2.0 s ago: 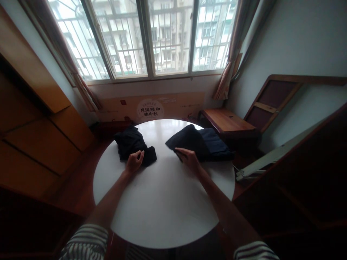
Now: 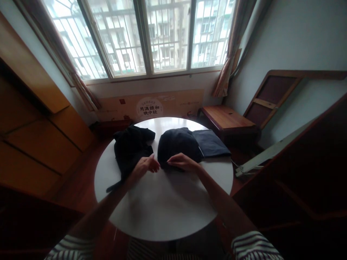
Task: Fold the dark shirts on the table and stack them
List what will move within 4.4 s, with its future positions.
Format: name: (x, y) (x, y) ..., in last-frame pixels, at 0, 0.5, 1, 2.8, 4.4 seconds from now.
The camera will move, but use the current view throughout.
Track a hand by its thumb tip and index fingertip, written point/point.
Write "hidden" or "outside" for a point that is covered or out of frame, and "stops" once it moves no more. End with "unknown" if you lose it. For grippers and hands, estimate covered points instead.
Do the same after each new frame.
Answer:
gray polo shirt with white trim: (213, 143) (213, 143) (212, 143) (126, 105) (111, 116)
navy shirt: (179, 146) (171, 158) (116, 129) (131, 147) (131, 147)
left hand: (154, 156)/(158, 165) (172, 156)/(171, 157) (122, 131)/(125, 139) (93, 108)/(105, 115) (117, 115)/(112, 122)
right hand: (170, 161)/(168, 163) (194, 138)/(191, 144) (194, 145)/(203, 139) (195, 138)/(193, 145) (182, 144)/(183, 152)

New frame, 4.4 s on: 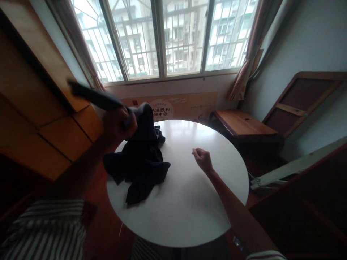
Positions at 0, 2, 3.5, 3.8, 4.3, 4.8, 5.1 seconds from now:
gray polo shirt with white trim: (127, 118) (162, 146) (140, 134) (140, 132) (137, 131) (134, 131) (133, 130)
navy shirt: (138, 157) (159, 168) (142, 147) (143, 144) (140, 142) (137, 142) (139, 139)
black shirt: (142, 185) (148, 183) (142, 158) (143, 154) (141, 153) stops
right hand: (192, 149)/(193, 156) (181, 161)/(177, 154) (148, 135)/(148, 133) (151, 132)/(153, 130) unknown

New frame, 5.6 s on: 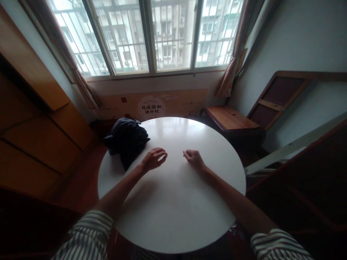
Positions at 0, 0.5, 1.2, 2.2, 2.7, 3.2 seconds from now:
left hand: (166, 156)/(167, 157) (161, 159)/(163, 156) (167, 175)/(164, 153) (167, 175)/(164, 153) (167, 175)/(162, 153) (157, 153)/(153, 160)
right hand: (183, 152)/(188, 159) (181, 160)/(180, 154) (177, 173)/(178, 152) (176, 174)/(177, 152) (176, 173)/(178, 151) (180, 158)/(179, 159)

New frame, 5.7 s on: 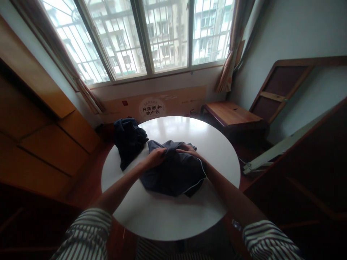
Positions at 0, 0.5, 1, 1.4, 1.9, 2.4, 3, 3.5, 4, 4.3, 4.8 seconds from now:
gray polo shirt with white trim: (172, 170) (167, 168) (167, 161) (165, 161) (163, 153) (168, 130) (166, 178) (166, 178) (166, 179) (167, 178) (169, 181)
left hand: (169, 156)/(170, 154) (162, 133)/(162, 135) (185, 184)/(183, 163) (169, 164)/(172, 160) (139, 150)/(139, 148) (105, 79)/(104, 82) (166, 186)/(169, 179) (160, 171)/(164, 168) unknown
right hand: (177, 149)/(175, 144) (180, 151)/(176, 142) (186, 147)/(178, 142) (178, 155)/(177, 150) (194, 137)/(201, 134) unknown

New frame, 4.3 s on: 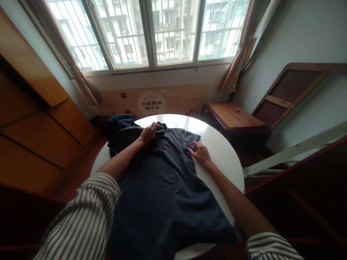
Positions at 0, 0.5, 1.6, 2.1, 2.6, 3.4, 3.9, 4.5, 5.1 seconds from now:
gray polo shirt with white trim: (163, 184) (164, 189) (175, 153) (178, 151) (178, 173) stops
left hand: (164, 136)/(162, 130) (160, 168)/(162, 165) (154, 151)/(155, 149) (144, 187)/(152, 187) (126, 210)/(131, 213) (137, 141)/(138, 138) (141, 134)/(141, 133) (161, 129)/(164, 127) (165, 138)/(167, 134)
right hand: (189, 149)/(190, 145) (190, 153)/(183, 150) unknown

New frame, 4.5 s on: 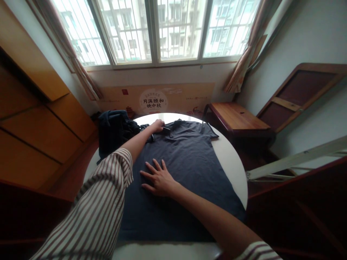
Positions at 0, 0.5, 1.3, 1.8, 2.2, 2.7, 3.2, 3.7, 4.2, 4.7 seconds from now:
gray polo shirt with white trim: (180, 175) (178, 175) (177, 174) (177, 174) (173, 174) (172, 178) (170, 186) (169, 183) (170, 179) (171, 176)
left hand: (162, 128)/(164, 127) (165, 138)/(168, 134) (160, 141)/(162, 137) (134, 159)/(133, 156) (132, 163)/(127, 166) (121, 191)/(120, 193) (146, 154)/(147, 155) (150, 126)/(148, 128) (147, 127)/(146, 126) (147, 126)/(149, 124)
right hand: (142, 188)/(140, 172) (142, 187)/(140, 172) (142, 187)/(140, 172) (143, 188)/(143, 172) (206, 168)/(212, 167) (223, 193)/(232, 204) (205, 144)/(205, 146) (181, 125)/(183, 128) (176, 124)/(179, 121) (178, 129)/(177, 121)

